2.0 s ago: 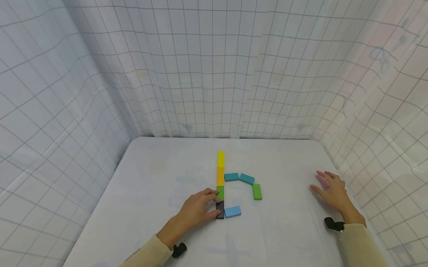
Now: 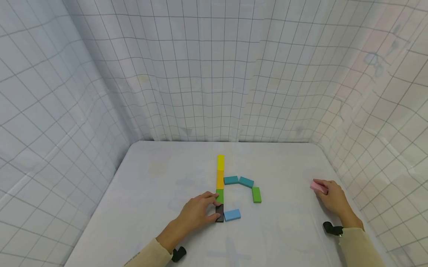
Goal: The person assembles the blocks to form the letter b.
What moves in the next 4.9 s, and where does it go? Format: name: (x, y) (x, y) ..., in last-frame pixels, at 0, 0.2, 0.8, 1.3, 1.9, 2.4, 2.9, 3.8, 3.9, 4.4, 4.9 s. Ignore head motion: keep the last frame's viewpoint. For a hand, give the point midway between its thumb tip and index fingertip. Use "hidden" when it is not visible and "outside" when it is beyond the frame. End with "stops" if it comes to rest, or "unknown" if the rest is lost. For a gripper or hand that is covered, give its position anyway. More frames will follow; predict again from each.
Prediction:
pink block: (319, 188) (319, 187) (318, 188) (317, 189) (314, 189) (311, 189) (307, 190) (299, 190) (298, 190) (293, 190) (288, 191)
right hand: (308, 185) (308, 186) (308, 186) (306, 187) (303, 187) (300, 188) (296, 188) (288, 189) (287, 189) (282, 190) (277, 191)

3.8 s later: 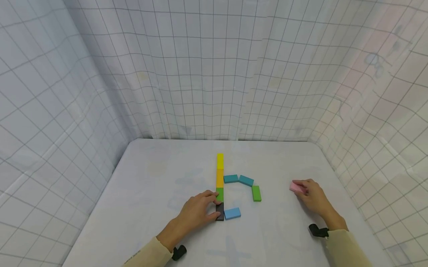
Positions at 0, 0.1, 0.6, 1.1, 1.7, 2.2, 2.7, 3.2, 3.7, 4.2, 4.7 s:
pink block: (298, 188) (297, 188) (292, 189) (287, 190) (279, 191) (274, 192) (268, 193) (260, 196) (254, 201) (249, 205) (247, 207)
right hand: (287, 187) (286, 187) (281, 189) (276, 189) (269, 190) (263, 191) (258, 193) (250, 196) (245, 201) (240, 205) (238, 207)

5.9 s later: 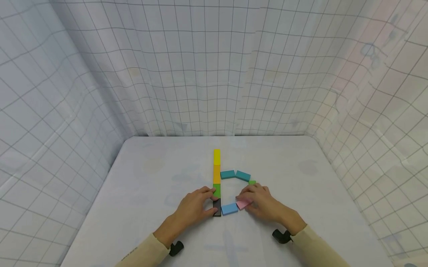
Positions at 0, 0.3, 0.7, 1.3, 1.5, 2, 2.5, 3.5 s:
right hand: (234, 203) (237, 192) (239, 189) (238, 190) (238, 190) (245, 190) (244, 190) unknown

